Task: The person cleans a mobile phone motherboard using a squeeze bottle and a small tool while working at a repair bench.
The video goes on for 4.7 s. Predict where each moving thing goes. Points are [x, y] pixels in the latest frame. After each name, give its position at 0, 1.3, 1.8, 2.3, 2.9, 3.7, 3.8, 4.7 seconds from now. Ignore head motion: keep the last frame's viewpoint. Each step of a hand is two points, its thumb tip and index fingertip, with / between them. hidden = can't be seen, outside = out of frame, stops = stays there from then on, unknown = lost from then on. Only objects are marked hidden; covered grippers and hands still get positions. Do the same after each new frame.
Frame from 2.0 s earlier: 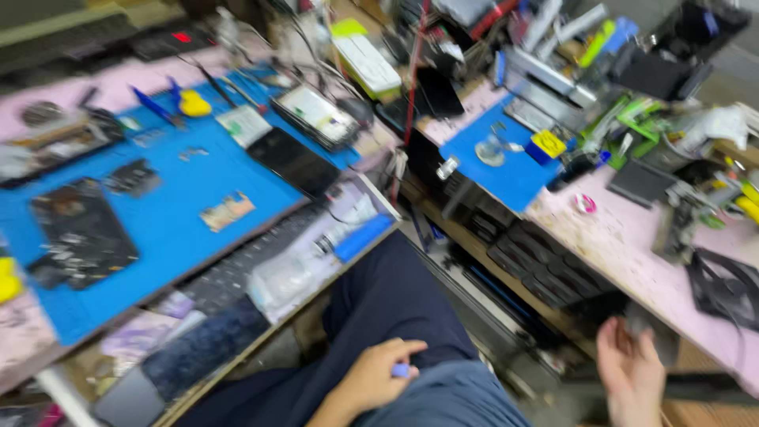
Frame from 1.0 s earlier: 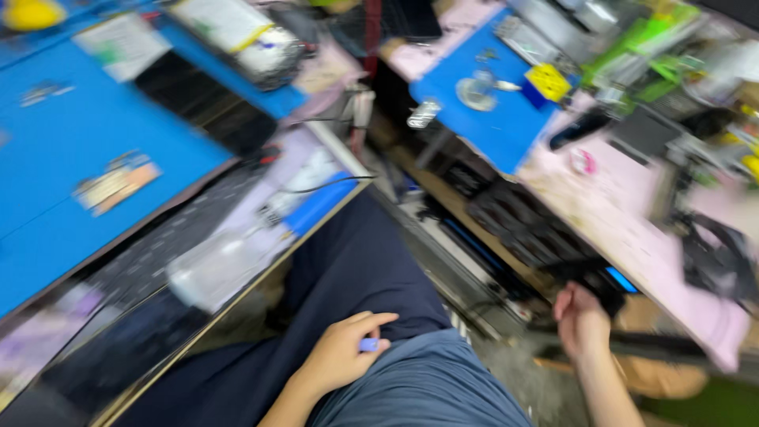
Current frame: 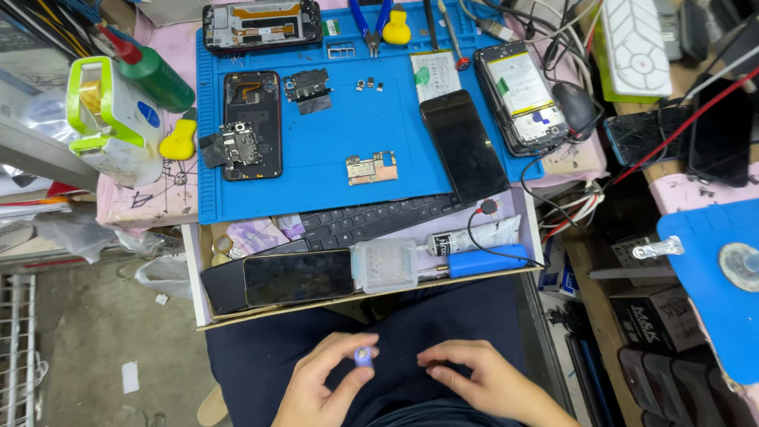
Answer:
phone motherboard: [371, 168] [386, 263] [396, 270] stops
green squeeze bottle with red nozzle: [154, 78] [154, 78] [154, 78] [154, 78] [154, 78] [154, 78] [156, 72] [329, 273]
purple cylindrical battery: [363, 356] [359, 263] [377, 275] [309, 251] [202, 150] [188, 173] stops
left hand: [366, 373]/[371, 340] [369, 276]/[367, 236] [382, 287]/[378, 252] [326, 251]/[322, 226] [207, 154]/[191, 124] [175, 136]/[130, 107] [175, 98]/[105, 61] [335, 303]/[333, 252]
right hand: [433, 374]/[422, 359] [407, 286]/[401, 232] [403, 290]/[400, 236] [404, 289]/[403, 233] [405, 289]/[404, 232] [402, 287]/[406, 226] [403, 286]/[408, 228] [402, 288]/[403, 236]

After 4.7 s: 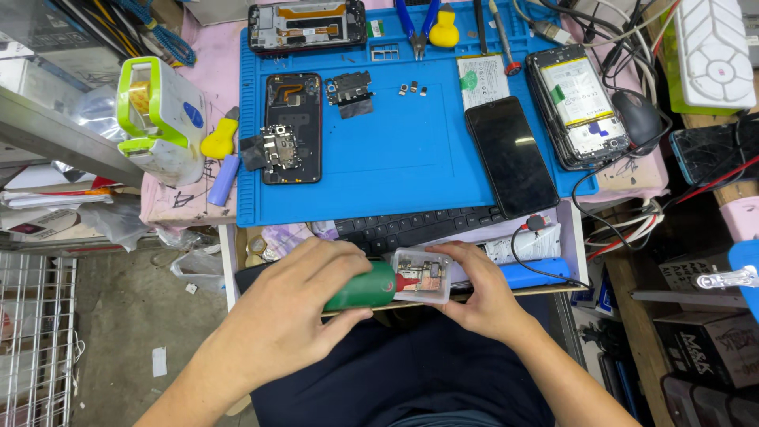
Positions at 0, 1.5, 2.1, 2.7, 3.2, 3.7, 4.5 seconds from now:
green squeeze bottle with red nozzle: [362, 286] [373, 283] [399, 299] [388, 288] [398, 285] [411, 282] [404, 297]
left hand: [366, 317]/[367, 267] [382, 309]/[377, 257] [403, 322]/[407, 278] [389, 308]/[397, 267] [389, 303]/[405, 267] [395, 301]/[416, 266] [396, 313]/[411, 279]

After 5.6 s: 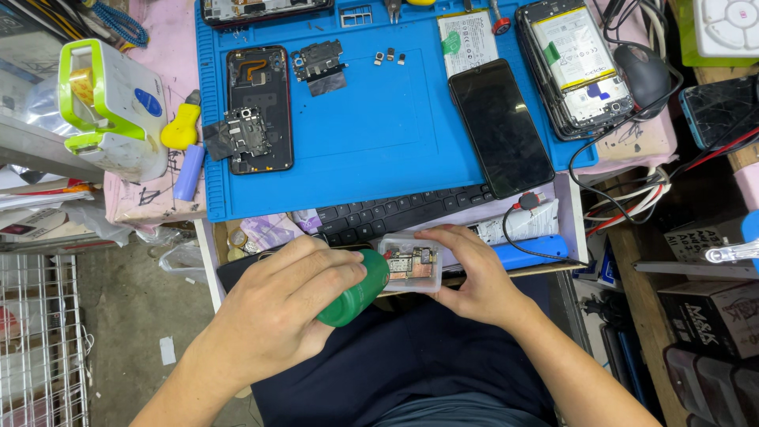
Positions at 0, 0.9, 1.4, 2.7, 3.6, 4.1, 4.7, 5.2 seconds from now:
phone motherboard: [409, 264] [423, 263] [416, 256] [409, 265] [405, 269] [411, 269] [397, 224] [390, 150]
small clear plastic box: [410, 266] [420, 266] [414, 262] [410, 264] [407, 267] [413, 268] [401, 220] [393, 153]
green squeeze bottle with red nozzle: [353, 288] [383, 281] [395, 292] [212, 238] [143, 40] [154, 50] stops
left hand: [328, 313]/[356, 270] [368, 296]/[389, 265] [383, 305]/[399, 274] [222, 274]/[177, 195] [150, 66]/[57, 5] [386, 286]/[389, 255] [358, 238]/[361, 210] [360, 152]/[358, 149]
right hand: [421, 288]/[423, 232] [419, 288]/[422, 232] [424, 287]/[421, 232] [420, 288]/[422, 233] [419, 289]/[419, 236] [417, 290]/[419, 236] [411, 256]/[405, 181] [400, 191]/[402, 109]

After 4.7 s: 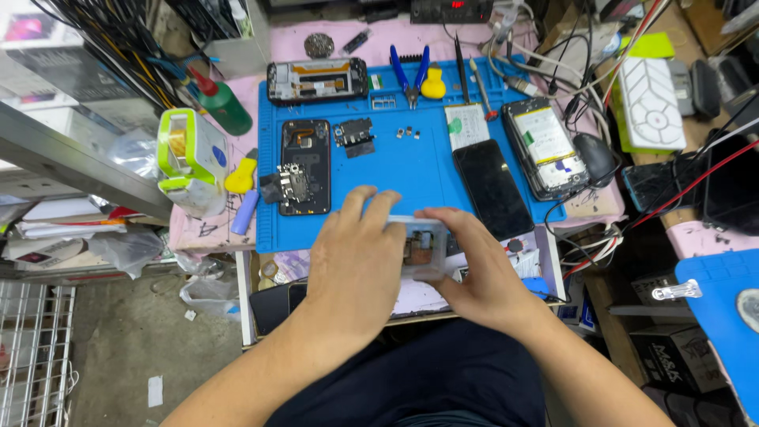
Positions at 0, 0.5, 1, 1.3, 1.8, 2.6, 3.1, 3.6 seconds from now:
phone motherboard: [417, 247] [414, 190] [384, 176] [377, 187] [351, 199] [368, 193] [389, 185] [388, 182]
small clear plastic box: [417, 248] [410, 196] [401, 197] stops
left hand: [387, 256]/[390, 234] [390, 191]/[389, 188] [368, 170]/[374, 163] [366, 212]/[372, 173] [341, 212]/[341, 175] [357, 211]/[357, 170] [380, 209]/[381, 166] [382, 205]/[384, 162]
right hand: [427, 277]/[426, 213] [416, 225]/[420, 163] [437, 230]/[449, 146] [572, 235]/[604, 173] outside outside [684, 216]/outside [558, 195]/[627, 149]

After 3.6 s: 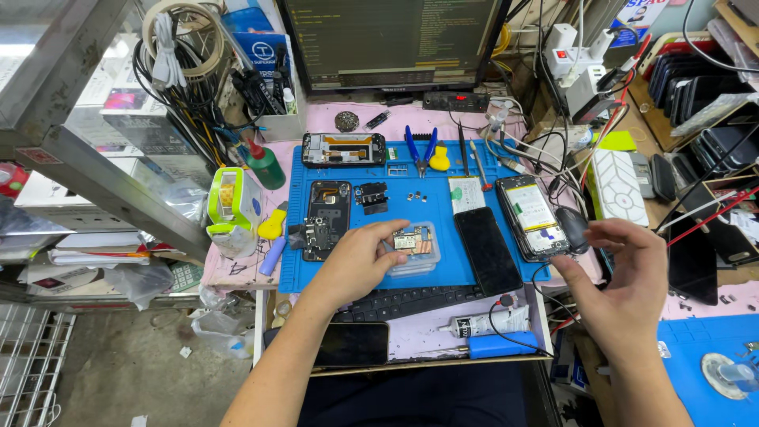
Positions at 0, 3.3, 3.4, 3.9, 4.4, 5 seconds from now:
phone motherboard: [412, 241] hidden [419, 223] [458, 273] [449, 266] [445, 287]
small green brush: hidden outside outside [510, 282] [464, 285] [494, 273]
left hand: [405, 260]/[408, 224] [449, 235]/[451, 203] [443, 237]/[449, 204] [444, 302]/[456, 255] [430, 260]/[453, 233] [438, 240]/[469, 265]
right hand: [556, 262]/[609, 229] outside outside [509, 294]/[508, 273] [462, 296]/[454, 277] [495, 282]/[483, 266]

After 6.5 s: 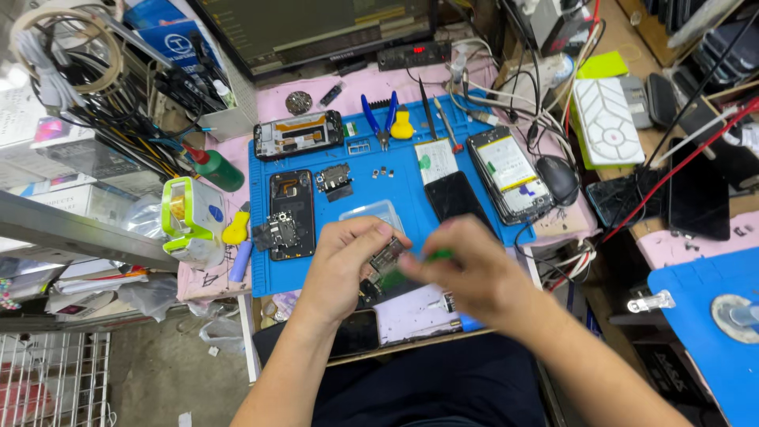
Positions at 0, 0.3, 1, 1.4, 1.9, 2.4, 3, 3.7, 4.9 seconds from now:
phone motherboard: [382, 266] [385, 265] [386, 266] [383, 266] [381, 260] [377, 263] [375, 254] [364, 223] [366, 248]
small green brush: [420, 266] [436, 242] [428, 252] [425, 236] [387, 281] [414, 234] [414, 228] [389, 241] [386, 228]
left hand: [385, 228]/[404, 244] [388, 228]/[407, 243] [387, 233]/[405, 247] [348, 207]/[401, 244] [343, 204]/[404, 246] [341, 206]/[395, 240] [334, 208]/[385, 228] [336, 196]/[372, 208] [324, 209]/[378, 219]
right hand: [435, 270]/[406, 263] [438, 261]/[411, 258] [439, 254]/[416, 242] [442, 243]/[410, 228] [422, 280]/[383, 271] [435, 238]/[402, 224] [436, 237]/[402, 216] [434, 259]/[405, 233] [415, 246]/[385, 229]

